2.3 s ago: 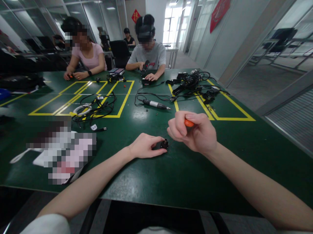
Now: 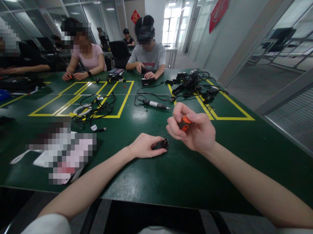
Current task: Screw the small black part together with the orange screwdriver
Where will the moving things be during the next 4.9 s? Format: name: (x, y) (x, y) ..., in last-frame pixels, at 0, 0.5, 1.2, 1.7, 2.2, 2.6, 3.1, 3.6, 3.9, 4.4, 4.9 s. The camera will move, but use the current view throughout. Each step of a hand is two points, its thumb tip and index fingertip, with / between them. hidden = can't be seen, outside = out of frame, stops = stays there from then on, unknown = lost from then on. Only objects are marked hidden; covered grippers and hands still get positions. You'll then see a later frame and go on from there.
right hand: (184, 115)/(183, 122) (189, 114)/(185, 125) (191, 117)/(187, 126) (190, 113)/(186, 130) (185, 110)/(188, 133) (186, 113)/(185, 127) (186, 115)/(184, 123) (188, 112)/(186, 126) (184, 112)/(183, 125) (190, 116)/(185, 122) (187, 109)/(185, 130)

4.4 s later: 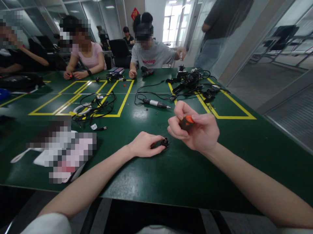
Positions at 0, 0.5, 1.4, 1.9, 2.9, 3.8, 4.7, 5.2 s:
right hand: (191, 115)/(186, 121) (188, 108)/(186, 129) (186, 115)/(185, 125) (187, 108)/(183, 122) (182, 110)/(181, 121) (182, 111)/(180, 123) (181, 112)/(180, 124) (189, 111)/(183, 123)

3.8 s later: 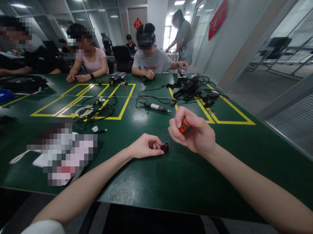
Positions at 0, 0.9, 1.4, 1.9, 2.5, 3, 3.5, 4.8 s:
right hand: (183, 115)/(181, 127) (183, 116)/(181, 127) (190, 115)/(185, 126) (186, 109)/(186, 133) (183, 111)/(185, 135) (183, 117)/(183, 126) (190, 110)/(184, 129) (183, 108)/(185, 135)

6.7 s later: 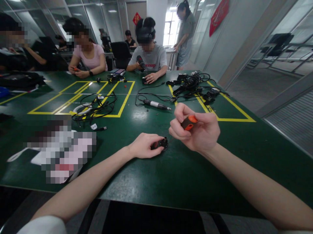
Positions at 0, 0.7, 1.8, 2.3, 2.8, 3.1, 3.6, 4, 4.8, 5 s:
right hand: (193, 111)/(186, 124) (189, 111)/(183, 120) (186, 113)/(182, 122) (190, 104)/(185, 130) (185, 107)/(184, 127) (193, 107)/(187, 127) (188, 107)/(189, 132) (187, 113)/(183, 123) (185, 114)/(182, 128) (184, 110)/(184, 130)

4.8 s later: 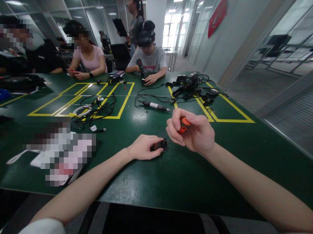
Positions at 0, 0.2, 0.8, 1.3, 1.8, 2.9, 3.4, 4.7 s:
right hand: (183, 116)/(180, 129) (182, 112)/(183, 132) (181, 114)/(178, 126) (190, 113)/(184, 131) (181, 113)/(182, 133) (184, 110)/(183, 132) (181, 108)/(183, 131) (182, 124)/(183, 129)

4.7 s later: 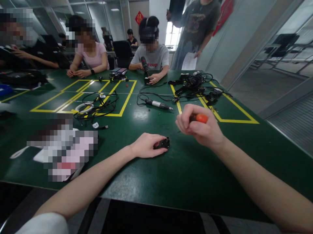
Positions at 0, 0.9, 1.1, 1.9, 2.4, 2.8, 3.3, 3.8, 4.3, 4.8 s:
orange and black screwdriver: (193, 122) (175, 135) (174, 136) (173, 136) (173, 137) (173, 136) (173, 135) (181, 120) (182, 125) (180, 125)
left hand: (166, 151)/(163, 147) (164, 151)/(155, 149) (164, 152)/(155, 149) (163, 151)/(156, 149) (163, 150)/(158, 148) (164, 151)/(159, 148) (163, 149)/(158, 147) (166, 147)/(154, 142) (162, 151)/(154, 147) (167, 153)/(154, 148)
right hand: (187, 123)/(187, 128) (170, 145)/(170, 140) (170, 146)/(170, 141) (168, 146)/(168, 141) (168, 147)/(168, 142) (169, 147)/(167, 140) (170, 143)/(166, 139) (169, 121)/(170, 122) (171, 119)/(176, 124) (162, 128)/(176, 129)

